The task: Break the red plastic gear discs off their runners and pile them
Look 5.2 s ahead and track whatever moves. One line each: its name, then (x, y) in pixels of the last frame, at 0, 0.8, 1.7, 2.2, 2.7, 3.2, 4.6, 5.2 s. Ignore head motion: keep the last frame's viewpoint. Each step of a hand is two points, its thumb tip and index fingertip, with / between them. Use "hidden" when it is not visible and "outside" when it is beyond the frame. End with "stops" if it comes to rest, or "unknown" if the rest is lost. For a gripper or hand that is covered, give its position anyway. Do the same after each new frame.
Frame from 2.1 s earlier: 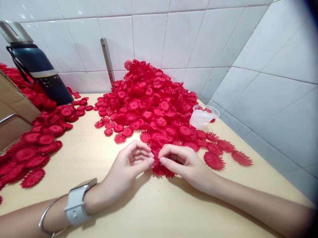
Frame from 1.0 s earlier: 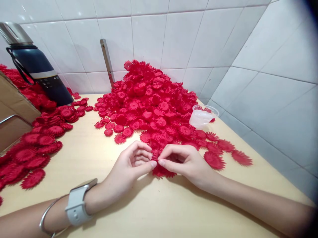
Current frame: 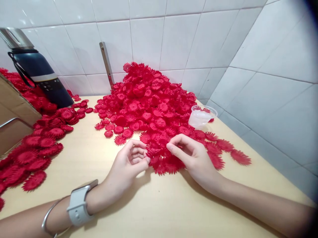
left hand: (151, 160)/(146, 150) (157, 162)/(152, 155) (150, 155)/(144, 155) (151, 154)/(144, 152) (157, 163)/(153, 159) (157, 161)/(152, 158) stops
right hand: (168, 144)/(171, 149) (155, 167)/(158, 166) (172, 138)/(173, 144) (167, 144)/(173, 145) (158, 164)/(159, 166) (159, 159)/(160, 166) (160, 161)/(159, 166) (159, 162)/(162, 163)

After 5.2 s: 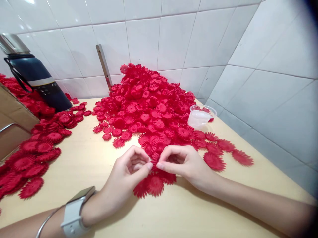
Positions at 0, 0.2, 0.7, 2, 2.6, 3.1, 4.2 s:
left hand: (153, 163)/(149, 162) (155, 165)/(150, 160) (159, 171)/(153, 162) (156, 170)/(153, 169) (154, 166)/(150, 162) (152, 161)/(145, 159) (150, 158)/(147, 157)
right hand: (157, 166)/(161, 167) (158, 166)/(158, 169) (157, 171)/(160, 173) (156, 170)/(161, 173) (159, 168)/(159, 173) (167, 151)/(167, 155) (166, 149)/(174, 150)

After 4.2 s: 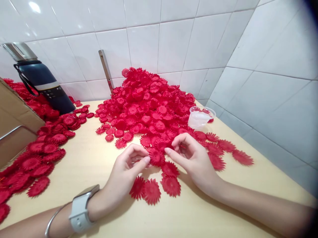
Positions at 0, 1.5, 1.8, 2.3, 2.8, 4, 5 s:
left hand: (152, 157)/(148, 157) (154, 161)/(151, 160) (155, 163)/(151, 160) (155, 165)/(148, 157) (156, 166)/(150, 156) (153, 163)/(145, 153) (158, 169)/(152, 156)
right hand: (167, 149)/(175, 150) (158, 163)/(159, 167) (156, 168)/(159, 168) (158, 161)/(159, 166) (157, 165)/(158, 168) (171, 142)/(174, 140) (160, 167)/(159, 171)

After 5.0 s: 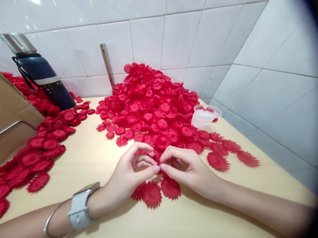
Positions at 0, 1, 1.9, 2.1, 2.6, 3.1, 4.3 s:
left hand: (160, 168)/(154, 154) (156, 162)/(148, 151) (158, 165)/(152, 155) (158, 165)/(152, 155) (162, 170)/(154, 154) (158, 166)/(151, 153) (156, 168)/(153, 155)
right hand: (162, 166)/(161, 170) (171, 142)/(170, 146) (160, 166)/(160, 170) (162, 164)/(160, 168) (160, 163)/(162, 169) (160, 165)/(162, 171) (170, 153)/(173, 158)

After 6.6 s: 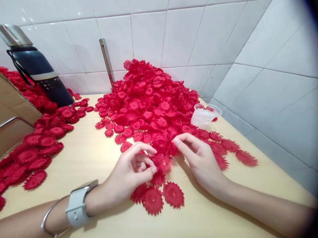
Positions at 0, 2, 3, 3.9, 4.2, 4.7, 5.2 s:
stack of red toothed discs: hidden hidden (58, 103) (176, 167) (160, 159) hidden hidden
left hand: (158, 171)/(157, 159) (114, 113)/(116, 113) (71, 96)/(69, 94) (180, 172)/(176, 160) (159, 158)/(156, 151) (111, 134)/(110, 129) (132, 133)/(130, 137)

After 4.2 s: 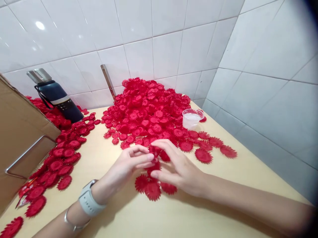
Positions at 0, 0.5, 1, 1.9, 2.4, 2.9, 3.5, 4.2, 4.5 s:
stack of red toothed discs: (154, 157) hidden hidden (153, 162) (148, 169) (153, 169) (151, 171) (154, 162) (150, 163)
left hand: (153, 157)/(151, 152) (119, 143)/(117, 139) (133, 141)/(132, 144) (153, 162)/(154, 163) (155, 169)/(157, 168) (156, 173)/(161, 166) (157, 175)/(160, 170) (153, 167)/(149, 168) (152, 165)/(156, 167)
right hand: (154, 175)/(148, 150) (141, 169)/(131, 150) (131, 115)/(134, 107) (156, 168)/(148, 160) (151, 184)/(146, 154) (157, 171)/(147, 166) (151, 181)/(143, 164) (159, 163)/(155, 162) (154, 176)/(152, 168)

